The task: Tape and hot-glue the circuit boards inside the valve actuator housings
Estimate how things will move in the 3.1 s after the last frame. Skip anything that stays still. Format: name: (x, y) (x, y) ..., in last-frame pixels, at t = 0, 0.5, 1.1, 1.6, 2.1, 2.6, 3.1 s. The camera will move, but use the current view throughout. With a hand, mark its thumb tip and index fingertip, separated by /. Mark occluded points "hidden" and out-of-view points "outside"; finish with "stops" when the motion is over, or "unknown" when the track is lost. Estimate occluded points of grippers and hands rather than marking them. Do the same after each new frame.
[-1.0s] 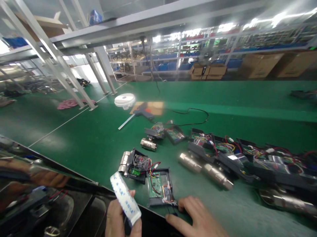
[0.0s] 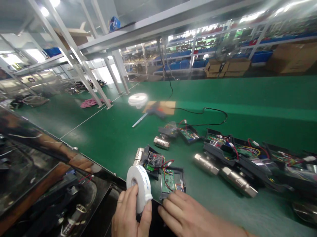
white foam tape roll: (139, 188) (147, 175) (150, 174) (154, 174) (115, 148) (128, 141) (128, 141)
valve actuator with open circuit board housing: (160, 171) (181, 172) (181, 172) (181, 172) (181, 172) (181, 172) (159, 166)
small blue battery: hidden (179, 183) (182, 183) (181, 183) (184, 170) (174, 182) (168, 193)
left hand: (145, 204)/(138, 186) (158, 189)/(152, 172) (163, 189)/(161, 171) (169, 188)/(166, 171) (132, 153)/(121, 145) (137, 165)/(134, 155) (165, 199)/(163, 182)
right hand: (165, 218)/(161, 214) (183, 187)/(178, 182) (186, 189)/(182, 182) (185, 189)/(182, 185) (186, 173)/(183, 170) (179, 185)/(174, 180) (175, 194)/(169, 194)

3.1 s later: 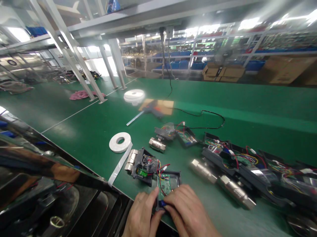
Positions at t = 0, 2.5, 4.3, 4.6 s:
valve actuator with open circuit board housing: (155, 174) (181, 160) (143, 145) (143, 138)
valve actuator with open circuit board housing: (170, 135) (170, 135) (176, 133) (176, 141)
valve actuator with open circuit board housing: (212, 155) (244, 165) hidden (225, 126)
small blue battery: (162, 203) hidden hidden (159, 134)
left hand: (158, 209)/(157, 191) (238, 183)/(249, 166) (152, 147)/(151, 147) (147, 143)/(143, 135)
right hand: (171, 205)/(164, 206) (267, 177)/(256, 164) (184, 134)/(181, 132) (182, 143)/(179, 141)

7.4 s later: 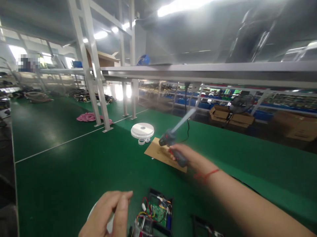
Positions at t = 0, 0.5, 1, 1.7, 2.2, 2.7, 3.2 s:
valve actuator with open circuit board housing: (153, 217) (155, 220) (154, 222) stops
blue hot glue gun: (172, 143) (192, 182) (185, 187) stops
right hand: (167, 149)/(166, 152) (202, 201)/(188, 197) (193, 204)/(192, 215) (192, 203)/(193, 217) (191, 205)/(195, 220) (193, 206)/(196, 221) (193, 206)/(199, 221)

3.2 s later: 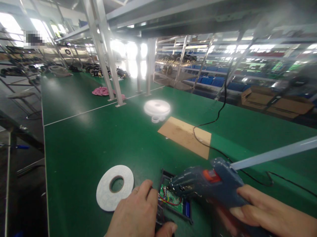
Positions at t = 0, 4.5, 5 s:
valve actuator with open circuit board housing: (166, 205) (160, 210) (160, 210)

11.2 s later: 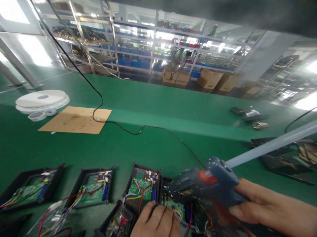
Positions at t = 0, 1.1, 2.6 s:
blue hot glue gun: (212, 185) (214, 187) (217, 190)
left hand: (171, 221)/(175, 217) (172, 225)/(176, 217) (172, 228)/(176, 216)
right hand: (227, 208)/(222, 211) (232, 211)/(227, 218) (234, 214)/(231, 224)

